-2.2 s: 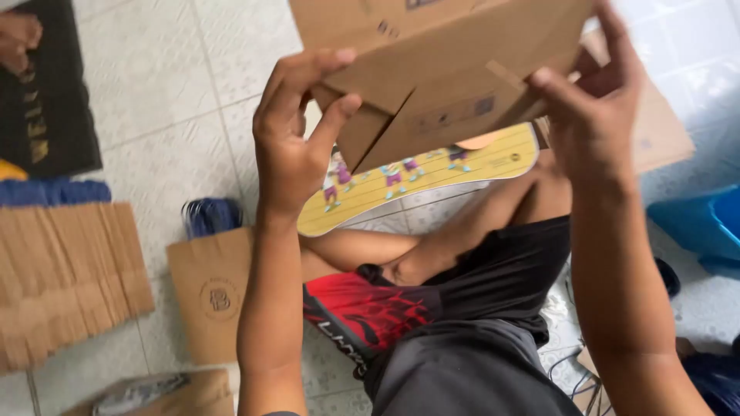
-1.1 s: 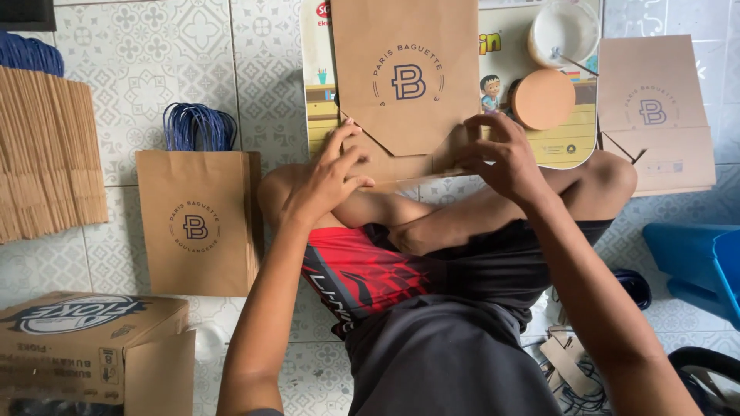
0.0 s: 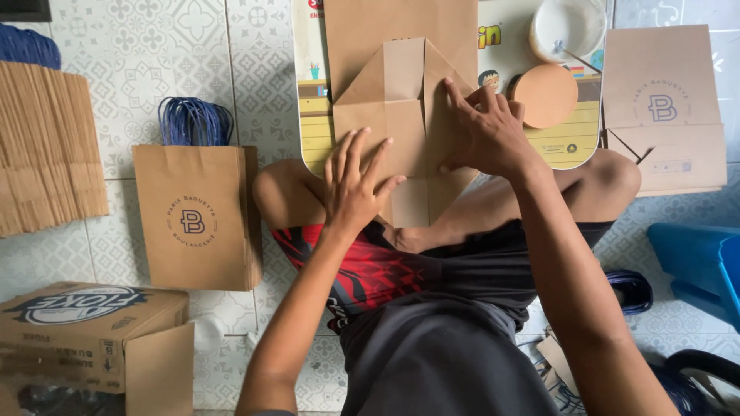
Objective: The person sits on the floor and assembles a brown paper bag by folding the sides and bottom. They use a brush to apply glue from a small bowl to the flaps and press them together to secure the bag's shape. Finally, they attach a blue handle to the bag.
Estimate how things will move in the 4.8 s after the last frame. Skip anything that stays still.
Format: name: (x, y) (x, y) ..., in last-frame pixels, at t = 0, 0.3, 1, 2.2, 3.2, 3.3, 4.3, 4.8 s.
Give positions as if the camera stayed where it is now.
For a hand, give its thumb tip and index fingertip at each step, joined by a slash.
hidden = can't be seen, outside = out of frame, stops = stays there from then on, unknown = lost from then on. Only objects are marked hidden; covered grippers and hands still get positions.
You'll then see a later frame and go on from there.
brown paper bag with folded bottom: (402, 104) (403, 90) (403, 77) (409, 68) (520, 112) (520, 112) (520, 112) (455, 12)
round peach-colored lid: (545, 96) (545, 96) (545, 96) (545, 96) (586, 137) (641, 172) (632, 350) (621, 334)
left hand: (407, 178)/(391, 139) (394, 175)/(369, 132) (390, 170)/(376, 171) (387, 151)/(388, 132) (568, 160)/(580, 145) (593, 182)/(608, 171) (671, 289)/(685, 293) (426, 90)/(427, 78)
right hand: (447, 168)/(446, 78) (443, 166)/(451, 86) (443, 164)/(452, 95) (447, 150)/(455, 107) (583, 158)/(595, 149) (621, 195)/(639, 184) (654, 358)/(673, 358) (631, 122)/(643, 123)

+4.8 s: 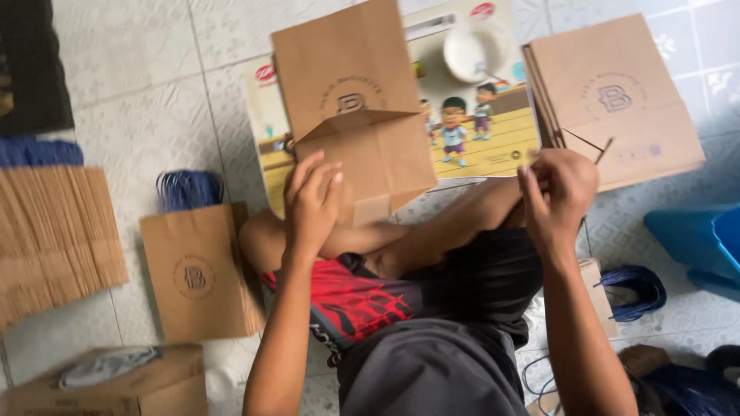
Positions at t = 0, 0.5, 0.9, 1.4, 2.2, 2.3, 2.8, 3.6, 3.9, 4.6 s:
brown paper bag with folded bottom: (350, 112) (341, 123) (346, 115) (345, 116) (356, 116) (357, 117) (350, 127) (340, 126) (357, 125) (359, 124)
round peach-colored lid: (590, 349) (561, 335) stops
thin glue brush: hidden (475, 72) (467, 42) (451, 50) (339, 163) (332, 166) (334, 154) (345, 184) (343, 175) (326, 183)
left hand: (340, 176)/(338, 167) (338, 174)/(324, 172) (298, 172)/(295, 169) (311, 177)/(311, 158) (296, 174)/(296, 159) (296, 176)/(296, 161) (290, 178)/(291, 163) (282, 173)/(285, 155) (293, 179)/(293, 162) (297, 178)/(296, 161)
right hand: (521, 168)/(533, 166) (473, 78)/(480, 67) (484, 46)/(479, 38) (454, 54)/(445, 52) (358, 168)/(349, 162) (350, 170)/(342, 166) (357, 152)/(346, 153) (348, 184)/(363, 191) (345, 172)/(364, 182) (337, 172)/(354, 181)

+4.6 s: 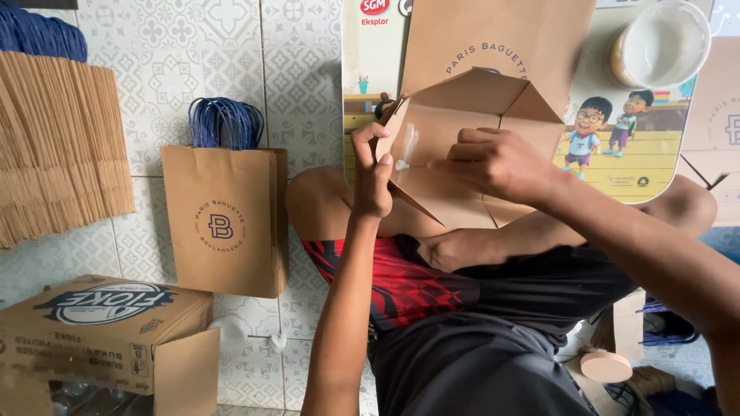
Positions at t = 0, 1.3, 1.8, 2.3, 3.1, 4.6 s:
brown paper bag with folded bottom: (486, 104) (486, 111) (487, 109) (487, 107) (493, 104) (485, 122)
thin glue brush: (419, 165) (436, 140) (442, 163) (448, 163) (439, 176) (560, 202)
left hand: (395, 156)/(394, 132) (394, 157)/(391, 135) (393, 153)/(390, 131) (390, 152)/(388, 130) (394, 152)/(390, 130) (449, 195)/(451, 144)
right hand: (443, 158)/(457, 172) (475, 146)/(473, 161) (468, 167)/(474, 178) (468, 165)/(476, 179) (461, 173)/(470, 185) (583, 224)/(585, 208)

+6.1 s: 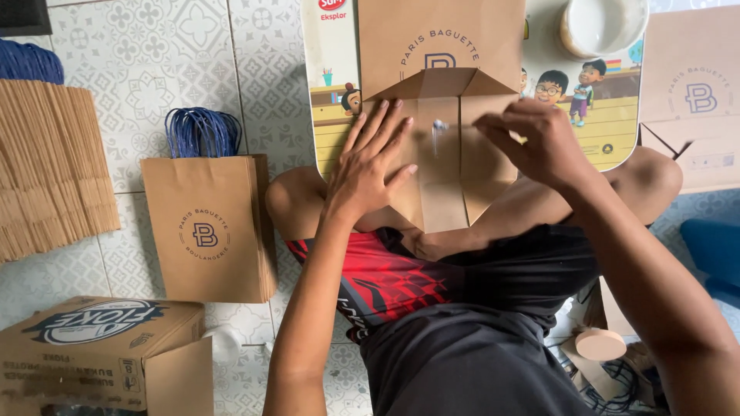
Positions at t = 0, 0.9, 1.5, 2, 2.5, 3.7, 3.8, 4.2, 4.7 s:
brown paper bag with folded bottom: (441, 102) (442, 100) (442, 101) (441, 98) (443, 100) (377, 147) (383, 159) (407, 186) (423, 187)
thin glue brush: (457, 126) (456, 166) (455, 146) (457, 167) (457, 150) (455, 224) (466, 204) (497, 145) (495, 134)
left hand: (417, 167)/(411, 119) (418, 165)/(412, 118) (420, 166)/(413, 119) (419, 166)/(413, 119) (421, 166)/(414, 118) (386, 139)/(411, 100) (384, 156)/(394, 114) (393, 170)/(384, 145) (378, 145)/(373, 151)
right hand: (488, 127)/(479, 122) (486, 159)/(483, 161) (485, 145)/(488, 145) (483, 164)/(488, 166) (487, 153)/(489, 152) (485, 213)/(476, 213) (499, 205)/(491, 199) (523, 138)/(519, 135) (521, 124)/(516, 125)

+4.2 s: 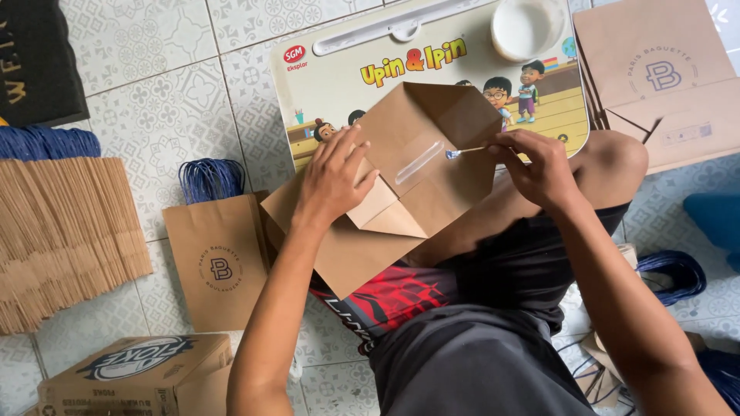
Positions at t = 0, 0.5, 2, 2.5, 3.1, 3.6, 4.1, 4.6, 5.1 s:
thin glue brush: (468, 150) (468, 141) (390, 135) (404, 124) (409, 128) (389, 139) (408, 116) (410, 129) (506, 44)
left hand: (375, 169)/(368, 144) (360, 141)/(355, 146) (347, 138)/(352, 147) (350, 137)/(354, 147) (349, 137)/(352, 146) (349, 136)/(354, 146) (348, 141)/(353, 150) (346, 143)/(349, 152) (339, 164)/(341, 164)
right hand: (492, 145)/(488, 142) (491, 133)/(486, 133) (406, 147)/(406, 156) (420, 140)/(422, 138) (433, 149)/(434, 150) (408, 158)/(413, 162) (428, 137)/(428, 140) (431, 145)/(431, 147) (528, 55)/(530, 52)

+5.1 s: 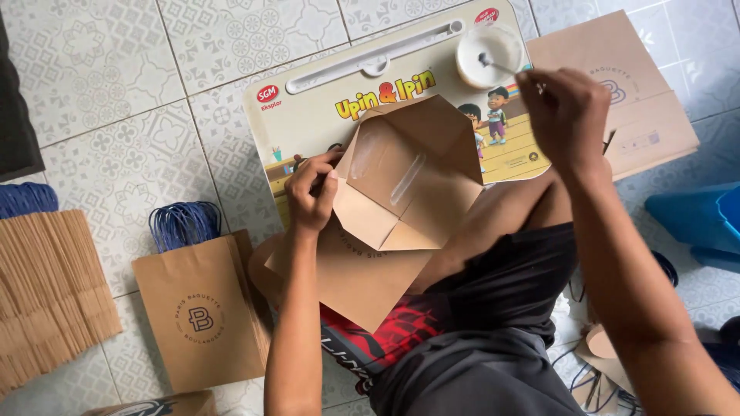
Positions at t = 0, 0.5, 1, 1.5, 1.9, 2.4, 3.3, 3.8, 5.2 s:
brown paper bag with folded bottom: (376, 210) (381, 209) (374, 214) (357, 216) (350, 223) (354, 223) (354, 221) (357, 220) (361, 223)
thin glue brush: (501, 67) (502, 63) (520, 64) (394, 160) (365, 189) (356, 176) (388, 165) (381, 163) (361, 185)
left hand: (334, 177)/(336, 177) (339, 173)/(340, 174) (334, 176)/(335, 176) (324, 165)/(327, 172) (319, 168)/(322, 177) (322, 170)/(325, 176) (321, 168)/(326, 173) (323, 169)/(328, 174) (329, 172)/(333, 179)
right hand: (521, 79)/(522, 76) (521, 56)/(529, 62) (548, 67)/(534, 83) (410, 171)/(412, 169) (384, 197)/(383, 201) (373, 185)/(375, 193) (411, 175)/(407, 180) (404, 176)/(412, 187) (375, 184)/(376, 194)

